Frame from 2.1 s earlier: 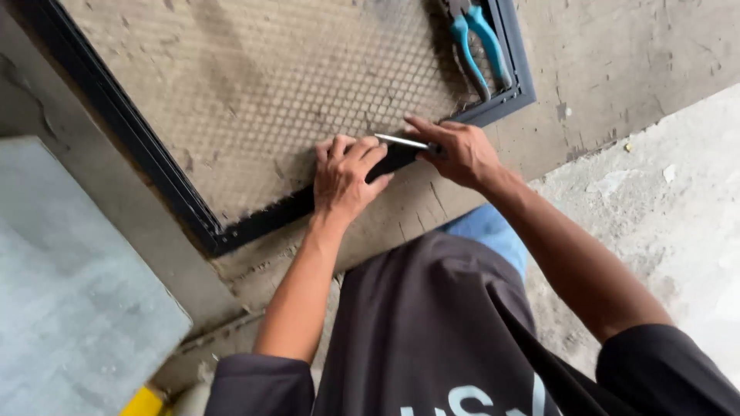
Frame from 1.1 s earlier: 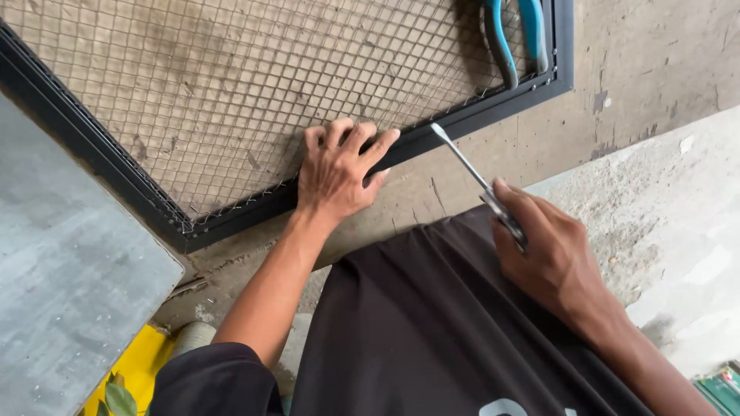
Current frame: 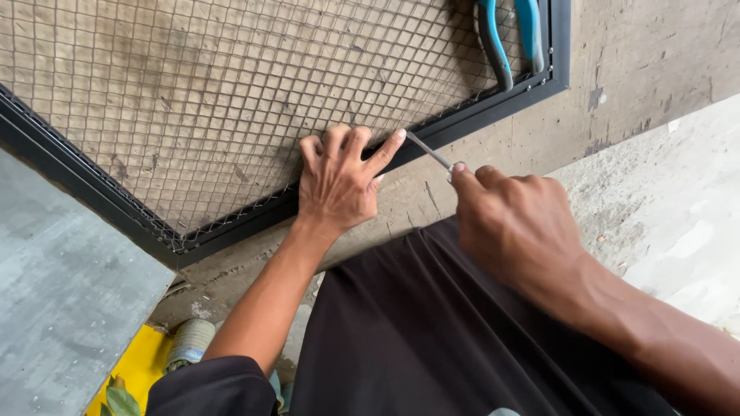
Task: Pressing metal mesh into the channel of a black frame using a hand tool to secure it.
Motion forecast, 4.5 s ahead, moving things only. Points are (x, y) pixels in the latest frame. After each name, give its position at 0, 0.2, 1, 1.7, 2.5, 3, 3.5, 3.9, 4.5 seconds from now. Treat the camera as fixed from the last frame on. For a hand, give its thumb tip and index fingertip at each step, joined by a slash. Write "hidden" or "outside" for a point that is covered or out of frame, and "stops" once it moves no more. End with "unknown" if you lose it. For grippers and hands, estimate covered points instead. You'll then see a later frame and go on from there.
flathead screwdriver with bent tip: (451, 169) (433, 154) (486, 172) (505, 154) (473, 139) (525, 156) (477, 127) (531, 146) (521, 155)
left hand: (372, 176)/(402, 134) (370, 179)/(398, 136) (398, 157)/(408, 157) (395, 160)/(411, 155) (418, 152)/(437, 118) (418, 153)/(448, 128) (421, 149)/(440, 131) stops
right hand: (460, 202)/(466, 193) (489, 165)/(477, 195) (504, 178)/(492, 181) (535, 152)/(514, 161) (505, 174)/(501, 181) (546, 163)/(530, 167) (511, 169)/(503, 167) (559, 164)/(544, 159) (537, 184)/(530, 163)

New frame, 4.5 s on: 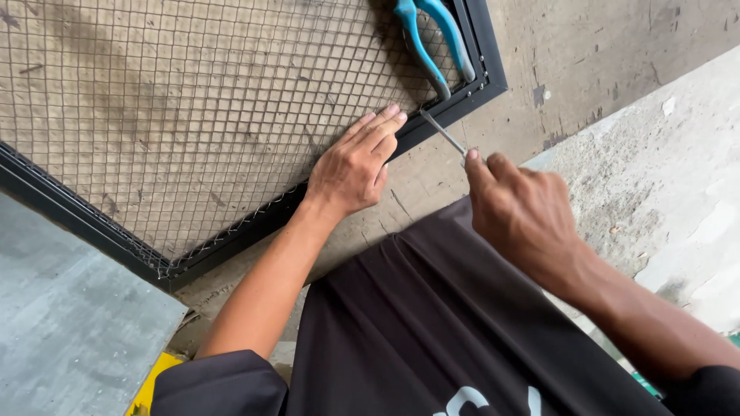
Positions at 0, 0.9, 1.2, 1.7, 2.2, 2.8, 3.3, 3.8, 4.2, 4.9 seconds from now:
flathead screwdriver with bent tip: (464, 154) (452, 126) (476, 135) (444, 138) (525, 161) (459, 220) (451, 234) (409, 250) (289, 255) (282, 247)
left hand: (385, 160)/(393, 142) (374, 157)/(396, 140) (374, 160)/(402, 132) (374, 159)/(400, 132) (383, 158)/(393, 127) (384, 225)/(372, 222) (296, 230)/(218, 185) (272, 239)/(253, 201) (273, 231)/(261, 201) (268, 227)/(261, 199)
right hand: (481, 178)/(473, 160) (492, 139)/(488, 159) (521, 125)/(505, 151) (488, 159)/(474, 185) (528, 176)/(535, 156) (478, 240)/(466, 223) (462, 241)/(455, 233) (413, 263)/(416, 247) (300, 271)/(294, 265) (294, 269)/(296, 268)

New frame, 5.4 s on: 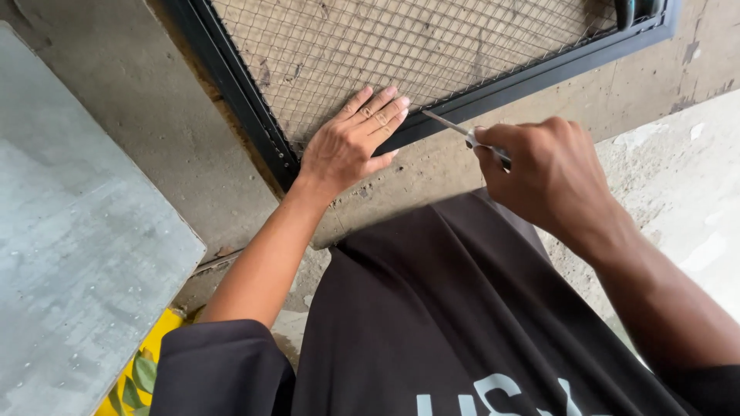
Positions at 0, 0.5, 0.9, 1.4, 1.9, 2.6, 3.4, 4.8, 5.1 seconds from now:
flathead screwdriver with bent tip: (469, 136) (459, 163) (438, 159) (428, 128) (440, 162) (418, 165) (422, 160) (474, 156) (464, 161)
left hand: (390, 157)/(404, 109) (400, 153)/(390, 125) (398, 154)/(389, 128) (394, 155)/(390, 128) (382, 158)/(377, 132) (379, 153)/(376, 129) (384, 155)/(371, 132) (402, 145)/(406, 114) (410, 145)/(406, 113)
right hand: (486, 144)/(477, 143) (462, 180)/(461, 172) (451, 181)/(446, 178) (461, 127)/(461, 151) (449, 179)/(447, 172) (428, 188)/(423, 173) (443, 183)/(433, 175) (479, 172)/(479, 162) (471, 175)/(471, 173)

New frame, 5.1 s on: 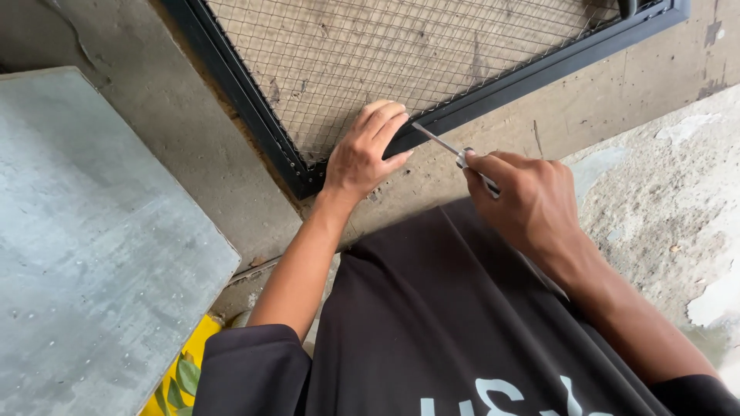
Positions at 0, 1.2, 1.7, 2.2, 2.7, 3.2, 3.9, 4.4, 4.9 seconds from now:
flathead screwdriver with bent tip: (461, 157) (432, 160) (482, 122) (490, 150) (481, 141) (468, 125) (475, 113) (482, 115) (504, 127)
left hand: (414, 146)/(406, 116) (409, 144)/(405, 119) (409, 147)/(403, 117) (429, 140)/(426, 111) (429, 136)/(427, 109) (426, 135)/(425, 108) (421, 142)/(426, 107) (430, 131)/(424, 110) (445, 125)/(441, 101)
right hand: (469, 171)/(469, 169) (442, 179)/(437, 169) (491, 122)/(489, 122) (495, 164)/(494, 163) (492, 159)/(488, 155) (494, 144)/(492, 145) (507, 104)/(511, 136) (502, 133)/(497, 130) (516, 140)/(509, 135)

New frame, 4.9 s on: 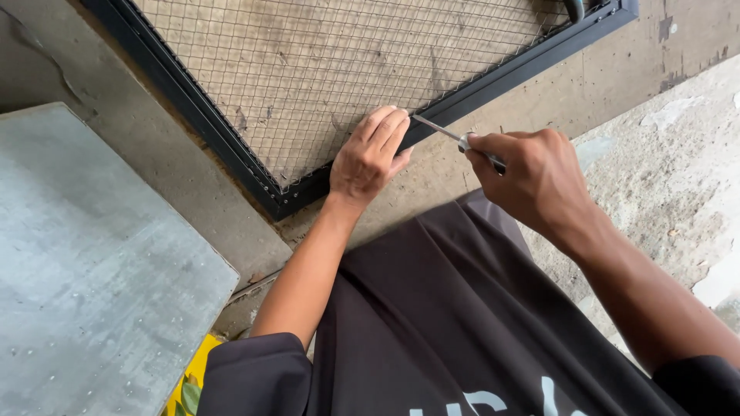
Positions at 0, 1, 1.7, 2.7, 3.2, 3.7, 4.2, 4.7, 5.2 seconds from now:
flathead screwdriver with bent tip: (464, 142) (457, 135) (477, 135) (465, 120) (499, 113) (490, 130) (476, 104) (513, 117) (508, 123)
left hand: (412, 141)/(405, 119) (410, 142)/(402, 122) (425, 132)/(421, 111) (425, 132)/(414, 111) (432, 128)/(433, 103) (437, 124)/(435, 102) (437, 129)/(432, 106) (457, 118)/(448, 93) (455, 117)/(449, 92)
right hand: (476, 155)/(469, 149) (473, 135)/(471, 146) (486, 150)/(483, 147) (494, 139)/(487, 137) (519, 129)/(507, 128) (503, 151)/(497, 152) (508, 106)/(502, 129) (527, 132)/(518, 125) (521, 139)/(516, 147)

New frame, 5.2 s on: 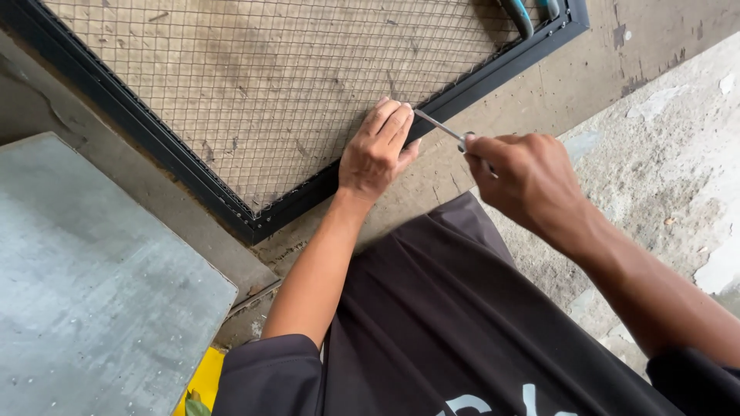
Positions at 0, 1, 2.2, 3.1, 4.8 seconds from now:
flathead screwdriver with bent tip: (464, 142) (486, 128) (514, 211) (604, 130) hidden
left hand: (419, 134)/(409, 111) (432, 126)/(422, 102) (367, 228)/(360, 207) (461, 106)/(416, 80) outside
right hand: (476, 158)/(473, 164) (501, 139)/(492, 131) (521, 222)/(524, 211) (617, 148)/(609, 136) unknown

